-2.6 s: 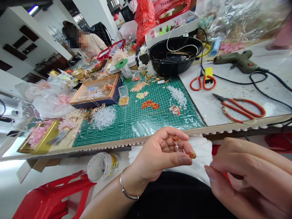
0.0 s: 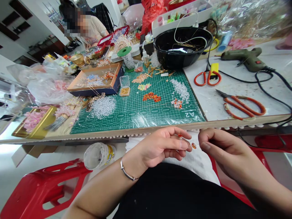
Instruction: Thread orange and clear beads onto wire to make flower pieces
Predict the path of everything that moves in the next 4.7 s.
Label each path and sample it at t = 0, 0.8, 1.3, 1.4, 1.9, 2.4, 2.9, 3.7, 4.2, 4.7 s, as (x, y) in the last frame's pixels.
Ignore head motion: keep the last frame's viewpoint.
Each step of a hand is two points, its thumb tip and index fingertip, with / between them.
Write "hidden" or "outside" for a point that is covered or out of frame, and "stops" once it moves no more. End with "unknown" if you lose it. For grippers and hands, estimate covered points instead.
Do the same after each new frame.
thin wire with orange and clear beads: (192, 145) (195, 147) (195, 149) (195, 149) (196, 150) (197, 151) (199, 152) (199, 151) (199, 151) (201, 151)
left hand: (190, 146)/(189, 138) (197, 151)/(193, 141) (198, 152)/(194, 142) (198, 152)/(194, 142) (197, 152)/(195, 143) (199, 154)/(196, 143) (202, 155)/(199, 144) (203, 154)/(199, 143) (202, 154)/(198, 143) (203, 156)/(199, 143)
right hand: (199, 143)/(203, 149) (202, 149)/(206, 157) (209, 150)/(213, 158) (208, 150)/(212, 158) (208, 151)/(214, 160) (205, 148)/(211, 155) (203, 146)/(210, 154) (209, 148)/(212, 156) (209, 149)/(212, 157) (203, 147)/(206, 153)

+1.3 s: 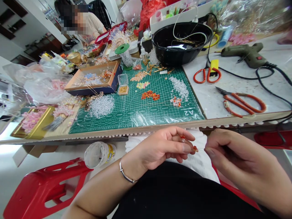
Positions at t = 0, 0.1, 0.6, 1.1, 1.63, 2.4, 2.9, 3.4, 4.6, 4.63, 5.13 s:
thin wire with orange and clear beads: (194, 148) (194, 148) (195, 149) (196, 150) (198, 151) (198, 150) (198, 150) (200, 150) (204, 154) stops
left hand: (196, 151)/(193, 141) (197, 151)/(193, 141) (196, 151)/(194, 142) (198, 153)/(195, 142) (201, 155)/(198, 143) (202, 154)/(198, 142) (201, 153)/(197, 142) (202, 156)/(198, 142) (205, 157)/(200, 144) (206, 158)/(200, 144) (208, 158)/(201, 144)
right hand: (208, 149)/(212, 158) (207, 149)/(211, 157) (207, 150)/(213, 159) (204, 147)/(210, 154) (203, 145)/(209, 153) (208, 147)/(212, 155) (208, 148)/(211, 156) (202, 146)/(205, 152) (213, 159)/(217, 163) (213, 159)/(217, 164) (216, 156)/(216, 162)

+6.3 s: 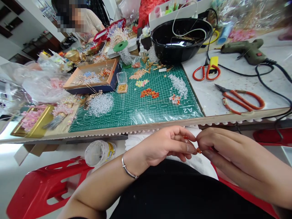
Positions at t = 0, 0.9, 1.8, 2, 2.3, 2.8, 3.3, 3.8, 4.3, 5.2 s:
thin wire with orange and clear beads: (198, 150) (197, 151) (185, 127) (180, 114) (181, 114) (185, 120) (193, 133) (184, 117) (182, 117) (185, 121)
left hand: (203, 152)/(195, 141) (199, 153)/(194, 140) (186, 130)/(180, 123) (180, 118)/(175, 113) (182, 119)/(176, 114) (185, 124)/(177, 117) (196, 137)/(184, 126) (184, 122)/(178, 116) (184, 119)/(174, 113) (195, 127)/(185, 110)
right hand: (205, 151)/(200, 154) (208, 146)/(207, 149) (211, 132)/(205, 127) (187, 131)/(184, 132) (174, 126)/(176, 134) (188, 137)/(182, 130) (200, 133)/(190, 137) (196, 118)/(189, 117) (182, 137)/(169, 134) (192, 129)/(187, 127)

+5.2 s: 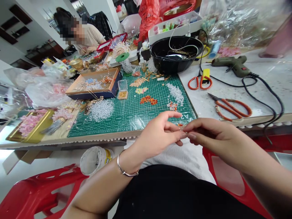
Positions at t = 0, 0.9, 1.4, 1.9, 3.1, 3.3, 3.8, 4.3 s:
thin wire with orange and clear beads: (181, 127) (174, 138) (179, 137) (185, 136) (205, 120) (204, 120) (194, 121) (195, 119)
small clear bead: hidden hidden hidden hidden (201, 118) (200, 118) (194, 119) hidden
left hand: (190, 132)/(181, 116) (168, 135)/(169, 141) (183, 148)/(178, 153) (175, 95)/(176, 100) (203, 116)/(194, 115) (201, 117)/(193, 116) (196, 119)/(195, 120) (186, 106)/(185, 109)
right hand: (187, 134)/(183, 133) (197, 147)/(197, 150) (179, 145)/(169, 135) (196, 131)/(196, 140) (209, 123)/(209, 133) (207, 123)/(207, 131) (195, 123)/(192, 127) (202, 121)/(202, 129)

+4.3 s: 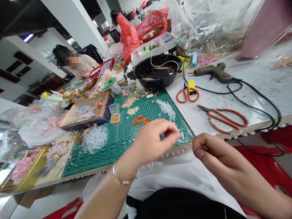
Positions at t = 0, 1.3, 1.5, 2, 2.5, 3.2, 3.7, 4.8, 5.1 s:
thin wire with orange and clear beads: (187, 147) (191, 160) (190, 166) (182, 172) (172, 171) (169, 169) (167, 167) (163, 170) hidden
small pale orange bead: hidden (183, 159) (182, 160) (180, 171) hidden hidden hidden hidden hidden
orange flower bead: hidden hidden hidden hidden hidden (134, 122) (159, 161) hidden hidden
left hand: (175, 133)/(175, 135) (187, 159)/(178, 155) (185, 163)/(178, 158) (188, 178)/(177, 166) (169, 169)/(169, 172) (131, 124)/(133, 125) (162, 164)/(157, 163) (162, 173)/(164, 177) (119, 123)/(122, 124)
right hand: (196, 150)/(197, 160) (198, 167)/(204, 183) (197, 170)/(204, 187) (188, 172)/(193, 189) (172, 168)/(179, 176) (176, 165)/(183, 175) (173, 170)/(177, 187) (165, 169)/(168, 178) (169, 172)/(173, 182)

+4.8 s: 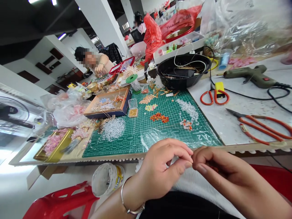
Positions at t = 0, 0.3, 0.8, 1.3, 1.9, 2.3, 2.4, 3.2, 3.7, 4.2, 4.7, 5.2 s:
thin wire with orange and clear beads: (193, 163) hidden hidden hidden (209, 170) (209, 171) (209, 172) (207, 162) (205, 178) (187, 169) (187, 165) (188, 165)
left hand: (195, 165)/(196, 169) (140, 115)/(142, 117) (137, 112)/(135, 110) (156, 117)/(154, 120) (207, 167)/(199, 163) (209, 167)/(202, 166) (210, 169)/(204, 167) (208, 163)/(211, 172) (231, 196)/(226, 186) (206, 181)/(202, 172) (201, 172)/(198, 158) (201, 174)/(198, 158)
right hand: (194, 163)/(195, 173) (197, 167)/(201, 179) (198, 170)/(203, 183) (206, 167)/(212, 182) (216, 174)/(226, 189) (216, 174)/(225, 189) (216, 175)/(225, 191) (205, 168)/(208, 183) (230, 159)/(229, 178) (221, 175)/(229, 180) (210, 170)/(216, 182) (207, 168)/(213, 181)

